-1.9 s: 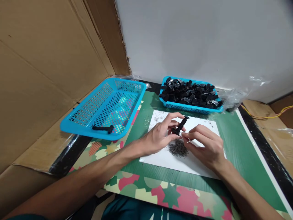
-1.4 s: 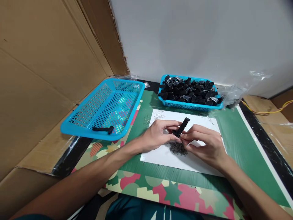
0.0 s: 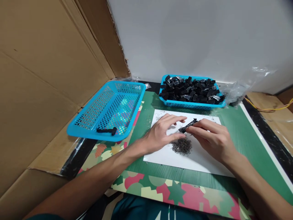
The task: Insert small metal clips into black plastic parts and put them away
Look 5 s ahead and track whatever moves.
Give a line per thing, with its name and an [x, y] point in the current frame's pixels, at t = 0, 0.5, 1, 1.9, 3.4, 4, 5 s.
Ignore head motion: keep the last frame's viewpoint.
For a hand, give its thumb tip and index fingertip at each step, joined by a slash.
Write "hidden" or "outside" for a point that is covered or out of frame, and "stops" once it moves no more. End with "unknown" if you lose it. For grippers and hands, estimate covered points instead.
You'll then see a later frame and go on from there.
black plastic part: [188, 126] [184, 126] [181, 128] [183, 129] [184, 115] [186, 124] [184, 125]
thin metal pin tool: hidden hidden hidden hidden hidden [192, 132] [196, 123]
left hand: [186, 137]/[188, 120] [180, 129]/[181, 125] [180, 131]/[181, 130] [181, 132]/[179, 133] [182, 124]/[185, 125] [186, 131]/[186, 133] [182, 127]/[187, 120]
right hand: [193, 129]/[187, 132] [192, 126]/[183, 123] [191, 120]/[191, 123] [185, 123]/[185, 127] [198, 123]/[198, 126] [186, 134]/[189, 130] [196, 124]/[199, 127]

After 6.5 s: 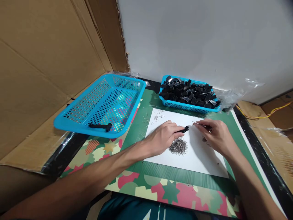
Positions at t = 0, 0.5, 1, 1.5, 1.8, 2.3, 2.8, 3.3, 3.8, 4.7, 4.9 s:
black plastic part: [184, 130] [184, 130] [186, 130] [186, 128] [181, 125] [182, 75] hidden hidden hidden hidden hidden
black plastic part: [101, 126] [101, 126] [101, 126] [101, 126] [101, 126] [101, 126] [101, 126] [101, 126] [101, 126] [95, 114] [102, 91]
thin metal pin tool: [193, 122] [191, 126] [191, 127] [190, 125] [189, 124] [186, 121] [185, 119] hidden hidden [184, 131] hidden
left hand: [183, 134]/[187, 129] [183, 134]/[187, 130] [183, 134]/[188, 133] [182, 133]/[188, 129] [180, 129]/[184, 124] [190, 73]/[189, 76] [207, 86]/[199, 88] [161, 74]/[160, 78] [108, 133]/[104, 128] [100, 120]/[94, 119] [109, 99]/[104, 99]
right hand: [196, 124]/[192, 126] [192, 121]/[196, 124] [190, 121]/[194, 126] [189, 121]/[194, 128] [192, 116]/[192, 123] [181, 124]/[182, 130] [182, 125]/[184, 132] [188, 128]/[181, 130] [188, 131]/[182, 131] [183, 134]/[182, 139] [186, 131]/[185, 136]

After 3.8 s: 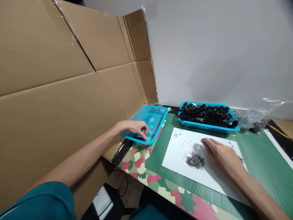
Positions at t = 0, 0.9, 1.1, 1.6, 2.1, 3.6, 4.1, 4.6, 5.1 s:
black plastic part: [139, 136] [144, 126] [150, 114] [196, 126] [189, 127] [190, 131] [192, 132] [192, 134] [192, 136]
thin metal pin tool: hidden [202, 145] hidden hidden hidden [201, 159] [201, 159] [201, 158] [203, 154]
left hand: [146, 140]/[144, 137] [142, 132]/[139, 131] [148, 118]/[146, 119] [197, 138]/[194, 139] [196, 140]/[194, 142] [195, 143]/[195, 133] [195, 145]/[197, 134] [195, 144]/[201, 137] [191, 138]/[201, 143]
right hand: [206, 145]/[202, 145] [201, 148]/[201, 152] [203, 144]/[203, 149] [201, 137]/[201, 140] [196, 140]/[196, 143] [199, 145]/[197, 149] [199, 145]/[197, 149] [197, 146]/[196, 148] [200, 144]/[196, 142]

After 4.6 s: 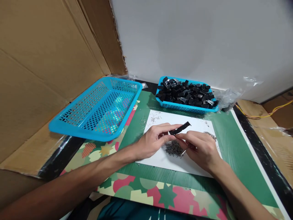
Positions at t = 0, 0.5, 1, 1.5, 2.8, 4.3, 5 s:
black plastic part: [180, 128] [182, 131] [177, 131] [175, 133] [168, 120] [172, 116] [174, 118]
thin metal pin tool: [184, 153] [186, 147] hidden hidden hidden hidden hidden
left hand: [177, 136]/[184, 126] [174, 129]/[183, 133] [173, 134]/[174, 129] [171, 136]/[173, 133] [170, 123]/[166, 123] [169, 126]/[171, 124] [176, 128]/[172, 128]
right hand: [179, 138]/[178, 140] [182, 134]/[178, 133] [183, 132]/[178, 129] [187, 125]/[186, 127] [209, 115]/[203, 118] [204, 120]/[206, 125] [198, 124]/[198, 128]

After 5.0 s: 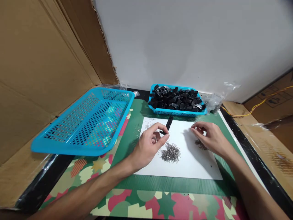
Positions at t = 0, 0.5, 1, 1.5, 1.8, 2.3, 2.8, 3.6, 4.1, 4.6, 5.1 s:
black plastic part: [168, 125] [168, 125] [170, 125] [171, 126] [172, 128] [173, 128] [175, 131] [170, 130] [170, 130] [172, 136] [175, 140]
left hand: [170, 135]/[167, 135] [170, 136]/[168, 136] [170, 136]/[169, 137] [170, 137]/[169, 138] [170, 138]/[171, 139] [173, 141]/[178, 140] [176, 145]/[180, 145] [176, 141]/[178, 147] [174, 141]/[177, 141] [170, 142]/[172, 130] [173, 144]/[179, 141]
right hand: [191, 128]/[191, 132] [197, 133]/[197, 137] [195, 137]/[197, 141] [197, 136]/[198, 140] [196, 136]/[200, 138] [193, 137]/[195, 137] [178, 144]/[177, 143] [181, 141]/[176, 143] [178, 143]/[175, 142] [185, 133]/[187, 136] [181, 137]/[183, 142]

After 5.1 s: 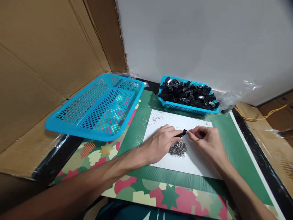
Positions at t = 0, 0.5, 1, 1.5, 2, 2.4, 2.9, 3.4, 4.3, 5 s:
black plastic part: [182, 134] [182, 134] [182, 135] [183, 136] [182, 136] [180, 134] [181, 134] [182, 134] [168, 98] [183, 80]
thin metal pin tool: hidden hidden hidden hidden hidden [192, 121] [188, 129] [189, 130] [185, 124] [176, 128]
left hand: [180, 138]/[186, 136] [180, 139]/[185, 138] [183, 141]/[183, 143] [184, 143]/[184, 140] [184, 143]/[184, 141] [181, 139]/[185, 134] [180, 139]/[183, 138] [181, 140]/[184, 138] [176, 98]/[176, 91] [188, 78]/[188, 81]
right hand: [189, 132]/[189, 137] [187, 132]/[190, 139] [187, 132]/[191, 139] [187, 133]/[191, 139] [186, 133]/[188, 139] [199, 126]/[191, 123] [196, 124]/[198, 127] [192, 126]/[193, 128] [187, 127]/[180, 117] [179, 132]/[173, 126]

